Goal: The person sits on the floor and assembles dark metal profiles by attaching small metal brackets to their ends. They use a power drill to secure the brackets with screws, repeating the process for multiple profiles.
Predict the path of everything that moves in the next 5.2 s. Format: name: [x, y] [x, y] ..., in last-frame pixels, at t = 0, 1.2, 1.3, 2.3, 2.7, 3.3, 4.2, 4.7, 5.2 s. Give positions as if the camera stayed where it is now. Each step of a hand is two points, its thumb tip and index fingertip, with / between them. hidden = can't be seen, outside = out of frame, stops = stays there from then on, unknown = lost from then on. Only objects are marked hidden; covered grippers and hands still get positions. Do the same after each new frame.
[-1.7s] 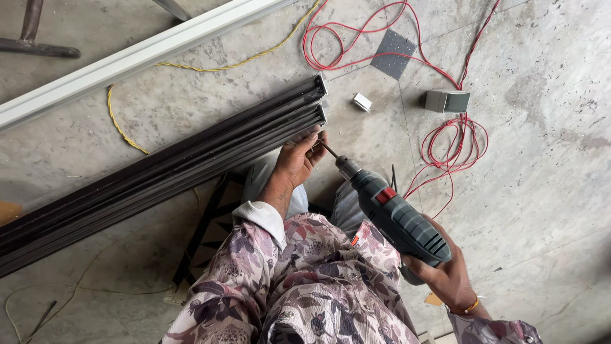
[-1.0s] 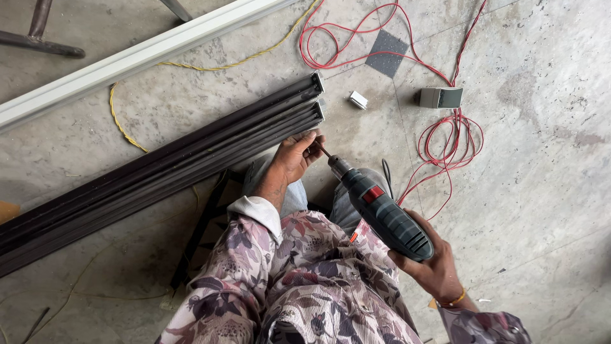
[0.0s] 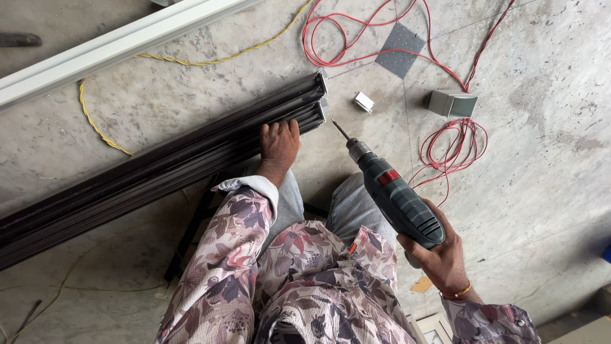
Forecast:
teal power drill: [397, 201] [391, 193] [387, 188] [371, 165] [368, 162] [345, 125] [345, 125] [338, 124] [449, 188]
dark metal profile: [167, 183] [173, 184] [175, 183] [193, 179] [195, 178] [196, 177] [197, 175] [196, 175] [163, 189]
left hand: [294, 134]/[290, 127] [300, 144]/[293, 129] [299, 140]/[297, 129] [315, 134]/[312, 134] [318, 134]/[314, 134] [324, 133]/[321, 131] [324, 131]/[320, 131] [325, 129]/[321, 126] [321, 145]/[311, 131]
right hand: [398, 239]/[418, 203] [395, 232]/[415, 195] [392, 229]/[412, 190] [387, 208]/[405, 164] [387, 205]/[402, 158] [374, 163]/[379, 117] [377, 163]/[377, 117] [371, 158]/[364, 113] [470, 205]/[456, 189]

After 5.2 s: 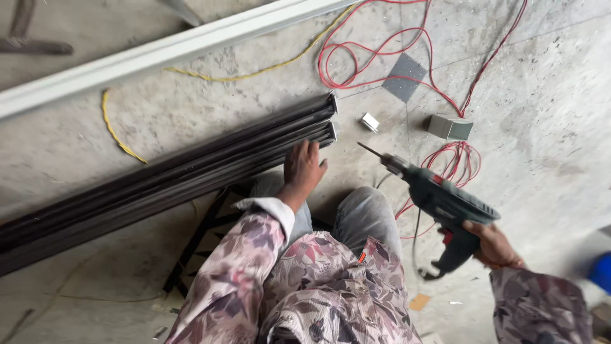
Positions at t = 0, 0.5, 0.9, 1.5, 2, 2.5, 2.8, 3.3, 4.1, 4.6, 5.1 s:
teal power drill: [447, 205] [413, 218] [402, 206] [419, 198] [420, 186] stops
dark metal profile: [172, 194] [172, 194] [172, 194] [139, 207] [126, 244] outside outside outside [188, 244] [168, 237] [182, 242]
left hand: [326, 161]/[316, 147] [352, 142]/[354, 140] [423, 142]/[418, 133] [207, 161]/[205, 166] [200, 208]/[202, 198] [159, 299]/[132, 292] outside [235, 312]/[225, 285] [181, 245]/[160, 230] [104, 241]/[81, 228] [154, 264]/[123, 237]
right hand: [466, 222]/[451, 207] [426, 232]/[403, 220] [410, 212]/[389, 206] [407, 202]/[431, 197] [306, 200]/[298, 162] [292, 203]/[294, 172] [210, 274]/[196, 218] [520, 260]/[482, 120] [444, 152]/[423, 118] [420, 158]/[398, 131] [331, 177]/[319, 171]

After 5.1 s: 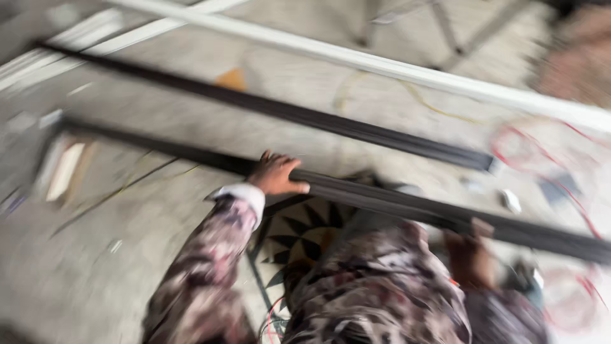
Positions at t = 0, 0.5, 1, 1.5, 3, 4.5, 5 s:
dark metal profile: [334, 189] [281, 160] [290, 176] [287, 174] [293, 165] stops
dark metal profile: [267, 107] [267, 107] [267, 107] [267, 107] [369, 114] [325, 157] [315, 146]
small gray metal piece: [475, 187] [475, 187] [465, 199] [457, 204] hidden hidden hidden
left hand: [306, 188]/[298, 161] [355, 177]/[364, 159] [363, 192]/[371, 177] [360, 196]/[370, 179] [425, 161]/[408, 118] [352, 171]/[346, 137] [369, 164]/[376, 148]
right hand: [474, 227]/[453, 223] [461, 224]/[452, 219] [470, 197]/[474, 203] [459, 204]/[458, 210] [415, 197]/[417, 193] [514, 193]/[504, 206] [422, 216]/[420, 212]

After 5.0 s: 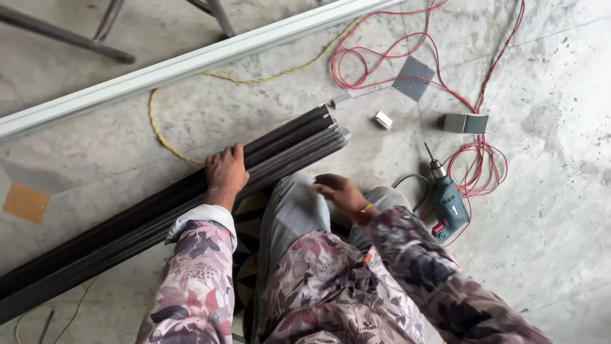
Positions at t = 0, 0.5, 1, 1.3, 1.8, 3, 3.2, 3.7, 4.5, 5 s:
dark metal profile: [177, 223] [177, 223] [196, 215] [198, 212] [197, 214] [199, 210] [203, 207] [219, 201] stops
dark metal profile: [170, 199] [200, 183] [210, 175] [210, 175] [210, 175] [210, 175] [210, 175] [220, 167] [228, 155] [230, 151]
small silver bracket: [382, 121] [383, 120] [388, 113] [372, 130] [351, 135] [345, 137] stops
small silver bracket: [385, 118] [384, 119] [385, 116] [381, 121] [381, 121] [381, 121] [380, 123] [358, 98] [348, 97] [344, 103]
left hand: [242, 167]/[236, 148] [262, 163]/[257, 138] [292, 171]/[285, 150] [309, 178]/[298, 150] [307, 177]/[299, 153] [304, 172]/[293, 142] [311, 176]/[295, 145] [302, 148]/[297, 118] stops
right hand: [319, 185]/[318, 178] [382, 132]/[384, 126] [388, 130]/[389, 128] [369, 148]/[371, 142] [348, 141]/[353, 139] [380, 138]/[379, 124] [380, 134]/[382, 126] [356, 110]/[361, 111] [347, 112]/[350, 111] [355, 123]/[344, 111]

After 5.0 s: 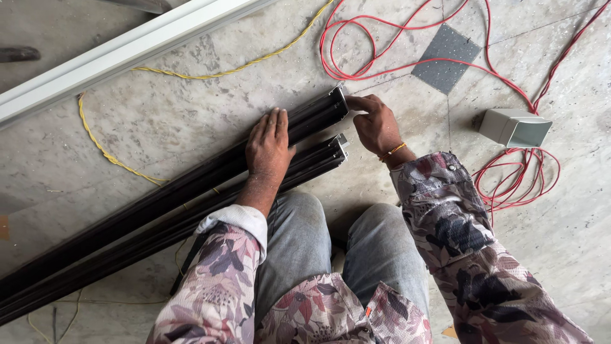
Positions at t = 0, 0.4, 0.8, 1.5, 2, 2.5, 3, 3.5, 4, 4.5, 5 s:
teal power drill: [495, 225] [495, 225] [495, 225] [495, 225] [495, 225] [495, 225] [536, 288] outside outside outside outside
dark metal profile: [176, 194] [179, 191] [142, 215] stops
left hand: [293, 147]/[281, 110] [286, 145]/[273, 105] [298, 159]/[280, 120] [361, 228]/[354, 204] [390, 208]/[390, 199] [371, 181]/[384, 179] [352, 209]/[360, 208] [355, 217]/[361, 216] [344, 221]/[354, 221] [339, 220]/[350, 221] [337, 205]/[359, 205]
right hand: [360, 118]/[345, 100] [412, 152]/[418, 131] [478, 144]/[498, 124] [481, 148]/[492, 132] [490, 164]/[486, 154] [477, 236]/[477, 236] [498, 255]/[466, 247] outside/[488, 313] outside/[474, 334] outside/[474, 333] outside/[467, 321]

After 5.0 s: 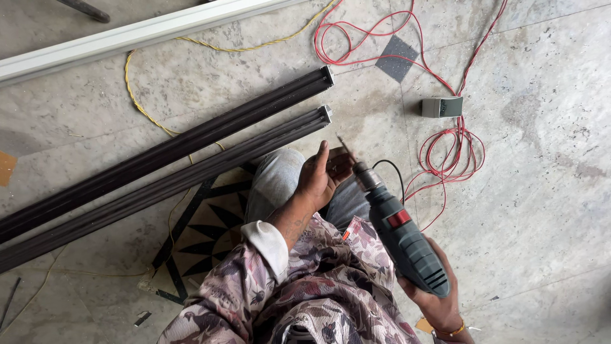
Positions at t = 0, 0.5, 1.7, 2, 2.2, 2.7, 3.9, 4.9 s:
teal power drill: [406, 239] [407, 197] [355, 134] [353, 135] [353, 136] [345, 127] [362, 155] [397, 202]
dark metal profile: [167, 186] [187, 176] [205, 176] [206, 174] [205, 175] [207, 175] [197, 175] [172, 186]
left hand: [325, 145]/[341, 150] [319, 144]/[320, 123] [327, 148]/[328, 132] [327, 147]/[330, 131] [326, 148]/[329, 132] [328, 149]/[330, 132] [325, 156]/[330, 124] [326, 164]/[330, 158]
right hand: [400, 281]/[425, 238] [411, 253]/[434, 217] [373, 204]/[395, 169] [372, 204]/[394, 168] [372, 204]/[394, 169] [367, 200]/[383, 161] [382, 229]/[398, 185] [392, 257]/[419, 217]

